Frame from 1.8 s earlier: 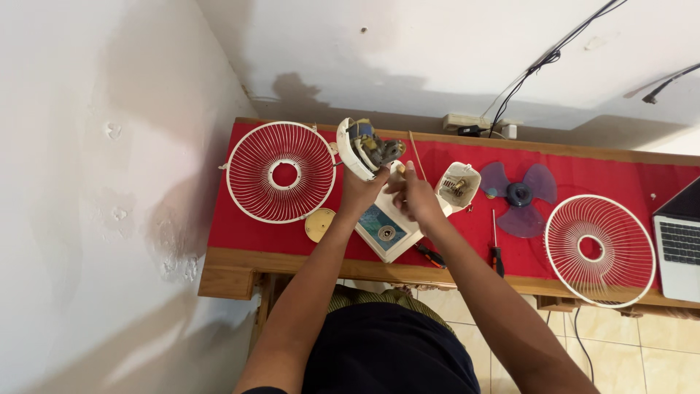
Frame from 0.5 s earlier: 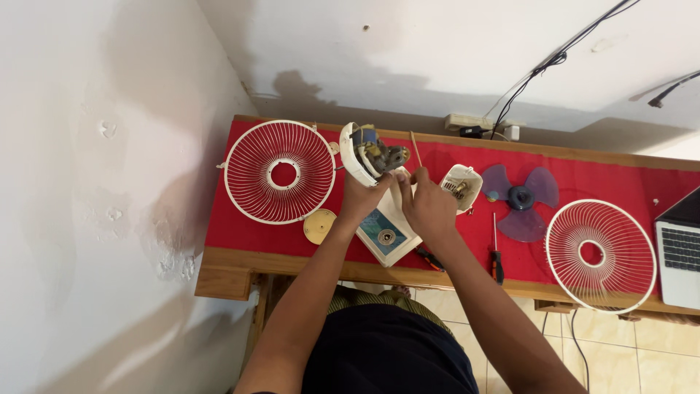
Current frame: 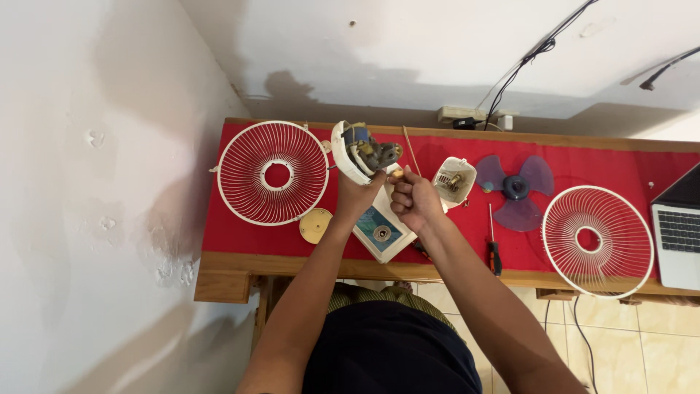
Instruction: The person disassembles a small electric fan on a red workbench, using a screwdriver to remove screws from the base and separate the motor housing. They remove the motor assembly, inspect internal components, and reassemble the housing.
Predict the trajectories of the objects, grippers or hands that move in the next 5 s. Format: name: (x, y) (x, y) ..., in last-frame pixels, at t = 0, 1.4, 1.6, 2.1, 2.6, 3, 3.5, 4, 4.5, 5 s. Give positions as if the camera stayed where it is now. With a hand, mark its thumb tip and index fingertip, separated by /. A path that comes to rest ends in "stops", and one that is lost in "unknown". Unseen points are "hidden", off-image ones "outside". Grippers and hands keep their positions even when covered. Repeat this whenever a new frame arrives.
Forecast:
white plastic rear motor cover: (454, 181) (454, 181) (454, 181) (454, 181) (454, 181) (450, 184) (449, 191) (457, 196) (477, 167) (471, 164)
left hand: (384, 170)/(377, 155) (375, 166)/(360, 144) (375, 167)/(357, 142) (383, 185)/(369, 158) (384, 187)/(366, 160) (387, 190)/(377, 160) (387, 187)/(375, 157) (389, 194)/(374, 158) (394, 211)/(376, 163) (373, 227)/(331, 172)
right hand: (408, 169)/(396, 180) (471, 187)/(473, 174) (456, 183)/(447, 172) (457, 189)/(449, 186) (464, 182)/(455, 174) (450, 194)/(461, 166) (449, 196)/(470, 174) (451, 202)/(466, 173) (460, 183)/(490, 160) (455, 179)/(489, 155)

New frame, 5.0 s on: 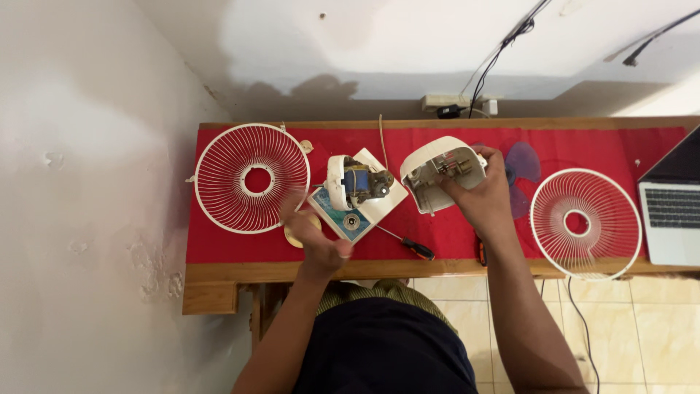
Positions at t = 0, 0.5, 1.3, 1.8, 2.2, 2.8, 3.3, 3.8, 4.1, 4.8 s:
white plastic rear motor cover: (442, 174) (445, 175) (434, 202) (417, 210) (413, 208) (410, 211) (410, 211) (413, 212) (411, 209) (421, 208)
small yellowish plastic gear: hidden hidden hidden hidden hidden (388, 205) (384, 173) (393, 189) (417, 231) (401, 221)
left hand: (349, 239)/(304, 182) (421, 196)/(424, 186) (422, 217)/(421, 209) (407, 218)/(401, 204) (399, 218)/(396, 202) (384, 217)/(371, 194) (389, 187)/(382, 157) (403, 203)/(402, 178) (417, 243)/(415, 218) (395, 227)/(402, 211)
right hand: (439, 177)/(473, 149) (443, 178)/(472, 159) (445, 195)/(453, 188) (446, 197)/(431, 200) (439, 205)/(432, 205) (440, 206)/(432, 204) (439, 206)/(431, 203) (441, 205)/(432, 205) (438, 208)/(433, 207) (451, 202)/(449, 201)

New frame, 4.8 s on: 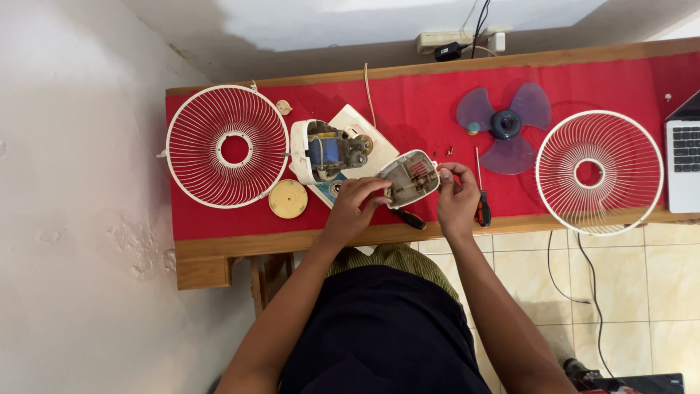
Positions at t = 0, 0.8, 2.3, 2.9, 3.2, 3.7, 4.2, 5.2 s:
white plastic rear motor cover: (409, 178) (406, 175) (412, 183) (449, 154) (442, 148) (436, 138) (409, 108) (417, 156)
left hand: (382, 201)/(389, 184) (379, 191)/(384, 176) (405, 218)/(393, 187) (365, 247)/(358, 228) (348, 196)/(308, 121) (360, 156)/(304, 127) (374, 190)/(311, 128) (400, 171)/(401, 156)
right hand: (445, 168)/(442, 167) (443, 176)/(442, 172) (435, 184)/(435, 178) (486, 156)/(473, 146) (476, 146)/(469, 134) (472, 134)/(468, 123) (450, 100)/(459, 77) (435, 165)/(447, 139)

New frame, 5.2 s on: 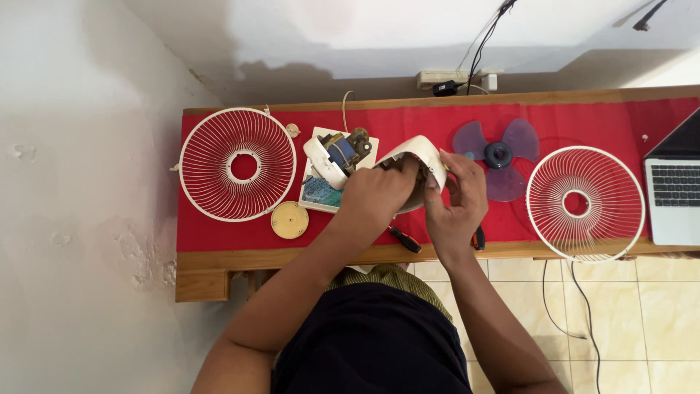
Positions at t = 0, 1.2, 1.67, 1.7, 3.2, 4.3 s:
white plastic rear motor cover: (416, 169) (415, 171) (413, 170) (413, 171) (418, 128) (399, 115)
left hand: (400, 183)/(401, 169) (404, 181)/(396, 174) (408, 185)/(400, 180) (408, 185)/(401, 181) (356, 202)/(315, 133) (365, 183)/(332, 132)
right hand: (432, 176)/(443, 152) (433, 174)/(448, 146) (419, 185)/(454, 143) (418, 186)/(454, 143) (422, 148)/(462, 91) (410, 134)/(429, 83)

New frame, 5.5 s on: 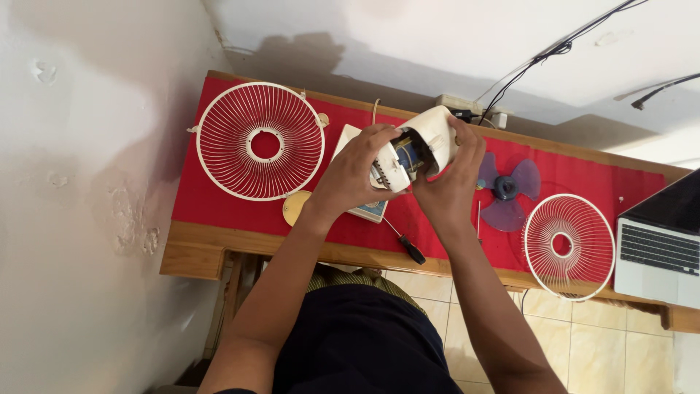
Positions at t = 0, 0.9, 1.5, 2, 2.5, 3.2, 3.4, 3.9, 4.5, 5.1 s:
white plastic rear motor cover: (429, 140) (426, 141) (427, 143) (422, 152) (422, 152) (420, 163) stops
left hand: (403, 193)/(395, 131) (398, 191)/(389, 129) (406, 193)/(393, 121) (413, 200)/(397, 124) (413, 201)/(396, 128) (407, 206)/(400, 136) (406, 206)/(401, 136) (408, 206)/(400, 138) (404, 209)/(397, 140) (415, 206)/(384, 137)
right hand: (424, 162)/(453, 116) (418, 178)/(451, 115) (448, 158)/(444, 134) (432, 171)/(444, 147) (428, 174)/(427, 117) (422, 182)/(430, 128) (422, 181)/(429, 128) (424, 182)/(425, 130) (424, 184)/(420, 131) (424, 182)/(418, 130)

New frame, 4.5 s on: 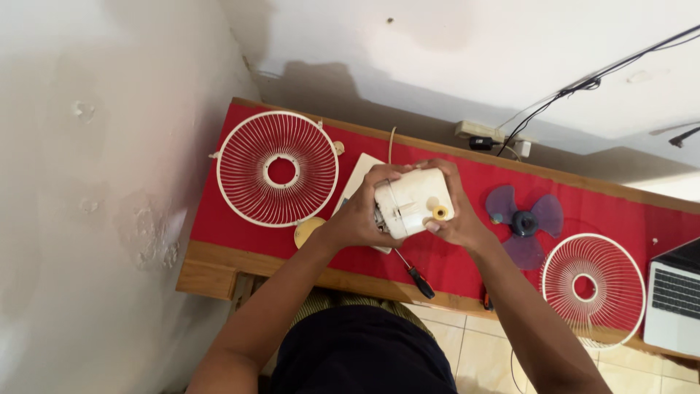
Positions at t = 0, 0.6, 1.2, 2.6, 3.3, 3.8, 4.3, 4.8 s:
white fan body with motor and base: (383, 208) (383, 208) (388, 207) (396, 197) (410, 193) (419, 180) (418, 177) (408, 194)
white plastic rear motor cover: (422, 200) (422, 198) (434, 203) (424, 220) (420, 238) (426, 234) (430, 229) (422, 226)
left hand: (405, 244)/(400, 177) (416, 242)/(386, 174) (412, 241)/(404, 175) (401, 230)/(411, 162) (386, 210)/(414, 198) (402, 215)/(416, 200) (404, 208)/(419, 200) (403, 189)/(422, 184)
right hand: (425, 223)/(425, 166) (425, 219)/(423, 166) (431, 224)/(431, 174) (394, 237)/(444, 196) (384, 260)/(443, 222) (387, 261)/(446, 227) (392, 261)/(448, 219) (411, 272)/(434, 183)

